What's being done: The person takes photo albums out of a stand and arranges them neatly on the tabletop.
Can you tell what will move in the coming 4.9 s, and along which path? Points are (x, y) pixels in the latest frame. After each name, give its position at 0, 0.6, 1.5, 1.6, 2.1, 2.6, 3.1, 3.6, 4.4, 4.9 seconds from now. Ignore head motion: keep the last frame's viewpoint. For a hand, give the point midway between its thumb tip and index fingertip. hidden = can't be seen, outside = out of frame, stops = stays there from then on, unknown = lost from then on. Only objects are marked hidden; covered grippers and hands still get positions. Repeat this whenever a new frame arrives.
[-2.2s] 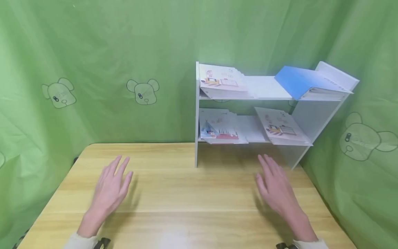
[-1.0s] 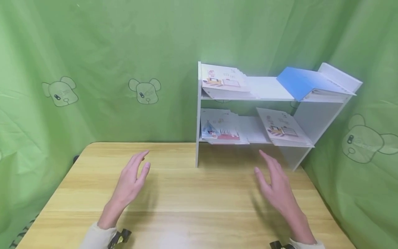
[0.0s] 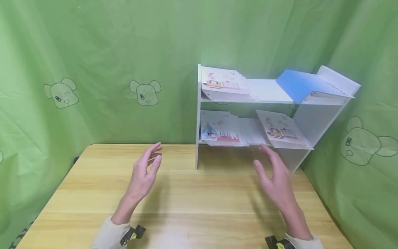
left hand: (171, 150) (178, 145) (186, 137) (187, 135) (192, 131) (197, 127) (199, 123) (200, 118) (205, 106) (206, 101)
right hand: (267, 154) (268, 149) (268, 140) (268, 139) (266, 135) (267, 132) (266, 129) (265, 121) (268, 108) (270, 104)

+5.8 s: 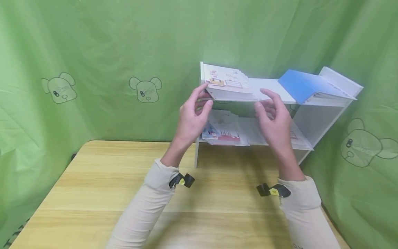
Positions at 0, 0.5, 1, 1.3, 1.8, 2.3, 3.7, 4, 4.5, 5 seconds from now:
stack of illustrated white photo albums: (227, 81) (227, 81) (229, 84) (229, 84) (229, 84) (228, 87) (230, 88) (230, 89) (230, 92) (230, 97)
left hand: (219, 93) (218, 93) (218, 96) (218, 93) (220, 93) (217, 95) (218, 104) (217, 107) (218, 109) (217, 114)
right hand: (268, 96) (263, 97) (263, 101) (267, 99) (265, 95) (266, 100) (263, 103) (263, 105) (262, 110) (262, 115)

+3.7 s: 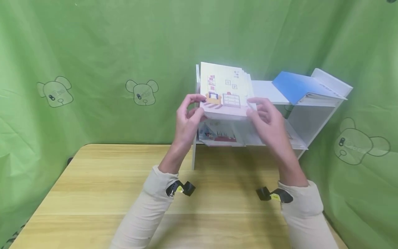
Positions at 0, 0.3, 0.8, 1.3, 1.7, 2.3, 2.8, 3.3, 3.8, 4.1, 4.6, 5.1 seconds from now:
stack of illustrated white photo albums: (225, 90) (225, 91) (225, 94) (225, 99) (225, 102) (227, 109) (226, 114) (226, 122) (225, 128) (225, 132) (224, 137) (219, 141)
left hand: (214, 105) (214, 108) (214, 110) (213, 115) (213, 121) (212, 129) (213, 136) (213, 145) (211, 150) (210, 154) (209, 159) (205, 162)
right hand: (257, 105) (258, 106) (256, 111) (257, 116) (256, 120) (256, 128) (256, 138) (255, 145) (253, 151) (253, 153) (252, 158) (248, 160)

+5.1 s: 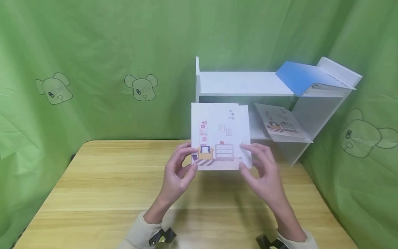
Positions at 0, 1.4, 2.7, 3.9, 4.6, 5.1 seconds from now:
stack of illustrated white photo albums: (220, 136) (206, 141) (189, 139) (175, 136) (170, 135) (169, 136)
left hand: (206, 158) (192, 160) (176, 159) (162, 156) (157, 155) (157, 156)
right hand: (250, 155) (234, 159) (218, 155) (203, 152) (197, 151) (196, 151)

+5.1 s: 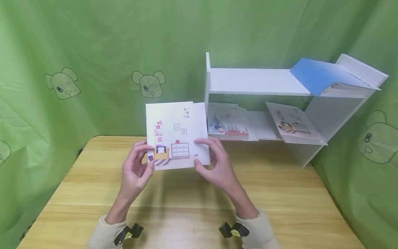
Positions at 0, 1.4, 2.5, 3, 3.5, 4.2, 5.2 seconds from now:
stack of illustrated white photo albums: (177, 135) (168, 131) (159, 131) (153, 131) (150, 133) (147, 136) (139, 139)
left hand: (164, 155) (156, 149) (148, 147) (142, 146) (140, 147) (137, 149) (129, 150)
right hand: (205, 151) (196, 143) (186, 143) (180, 143) (176, 143) (172, 144) (162, 147)

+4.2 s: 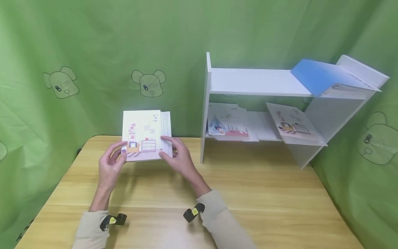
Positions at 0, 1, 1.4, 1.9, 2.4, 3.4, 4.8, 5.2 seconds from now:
stack of illustrated white photo albums: (146, 136) (138, 139) (137, 141) (136, 144) (137, 148) (137, 150) stops
left hand: (136, 149) (128, 150) (128, 151) (127, 153) (128, 155) stops
right hand: (171, 144) (161, 148) (160, 148) (159, 151) (158, 154) (158, 156) (157, 159) (157, 160)

